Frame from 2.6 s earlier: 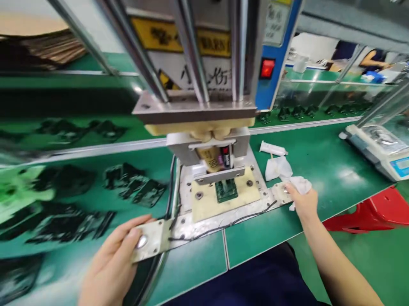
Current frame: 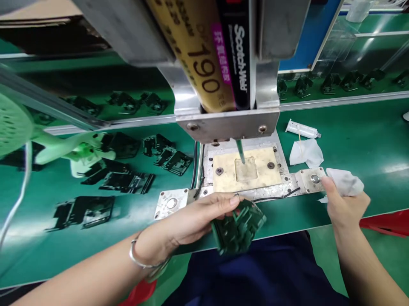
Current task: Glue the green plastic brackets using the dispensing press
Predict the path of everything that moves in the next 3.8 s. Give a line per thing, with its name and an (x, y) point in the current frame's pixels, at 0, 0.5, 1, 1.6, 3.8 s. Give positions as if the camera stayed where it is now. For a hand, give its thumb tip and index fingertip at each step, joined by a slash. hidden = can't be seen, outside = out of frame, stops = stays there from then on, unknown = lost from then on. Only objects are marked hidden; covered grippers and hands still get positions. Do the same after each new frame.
white wiping cloth: (343, 183) (279, 287) (347, 264) (264, 293) (335, 184)
green plastic bracket: (238, 227) outside (216, 291) (220, 271) hidden
left hand: (247, 198)/(250, 208) (257, 264)/(262, 278) outside/(218, 244) outside/(196, 267) (231, 188)/(229, 172)

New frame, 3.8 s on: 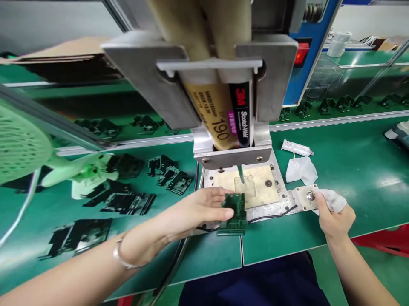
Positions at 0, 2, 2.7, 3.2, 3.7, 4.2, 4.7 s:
white wiping cloth: (331, 201) (331, 192) (321, 184) (322, 186) (327, 193) stops
green plastic bracket: (233, 213) (247, 185) stops
right hand: (316, 194)/(315, 194) (307, 188)/(315, 185) (302, 183)/(307, 180) (303, 184)/(307, 181) (306, 189)/(314, 186) stops

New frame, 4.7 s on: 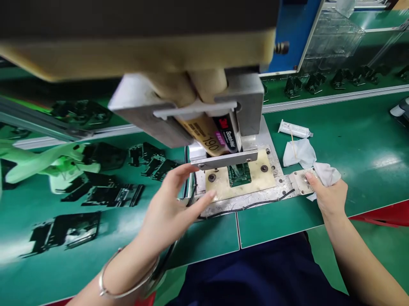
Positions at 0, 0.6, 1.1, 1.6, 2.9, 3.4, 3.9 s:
white wiping cloth: (326, 175) (326, 175) (337, 213) outside (329, 184) (333, 183) (336, 180)
green plastic bracket: (239, 174) (238, 172) (247, 272) (251, 302) hidden hidden hidden
left hand: (213, 191)/(195, 168) (243, 180)/(236, 163) (243, 302)/(257, 234) outside/(240, 293) unknown
right hand: (304, 173)/(313, 170) (304, 174)/(313, 172) (309, 216)/(320, 207) outside (317, 177)/(317, 179) (318, 175)/(318, 175) (320, 174)/(323, 174)

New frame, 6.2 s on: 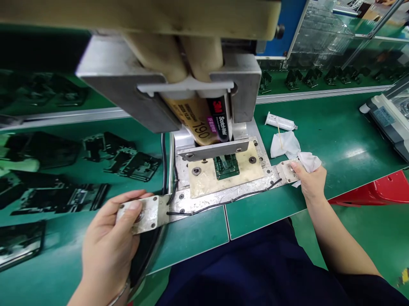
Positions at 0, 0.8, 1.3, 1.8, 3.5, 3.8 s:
left hand: (153, 198)/(143, 193) (146, 197)/(143, 193) (149, 198)/(142, 193) (143, 199)/(144, 194) (228, 171)/(221, 160) unknown

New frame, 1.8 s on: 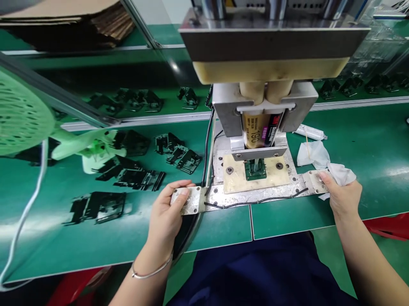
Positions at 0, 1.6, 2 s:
left hand: (189, 187)/(188, 183) (259, 172)/(252, 161) unknown

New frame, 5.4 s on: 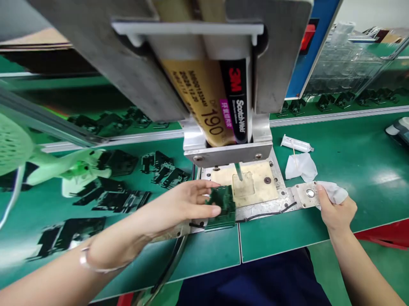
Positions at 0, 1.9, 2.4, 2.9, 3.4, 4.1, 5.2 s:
white wiping cloth: (333, 193) (295, 254) (261, 253) (261, 251) (264, 260) (263, 265) (273, 250)
green plastic bracket: (220, 207) (243, 184) stops
left hand: (220, 206)/(218, 185) (209, 242)/(212, 240) (250, 241)/(246, 252) (253, 232)/(250, 243) (255, 269)/(258, 237) (253, 259)/(254, 252) (272, 282)/(269, 291)
right hand: (318, 187)/(318, 185) (299, 259)/(275, 246) (266, 247)/(263, 261) (260, 267)/(269, 269) (275, 292)/(271, 275) (272, 281)/(278, 286) (266, 264)/(261, 273)

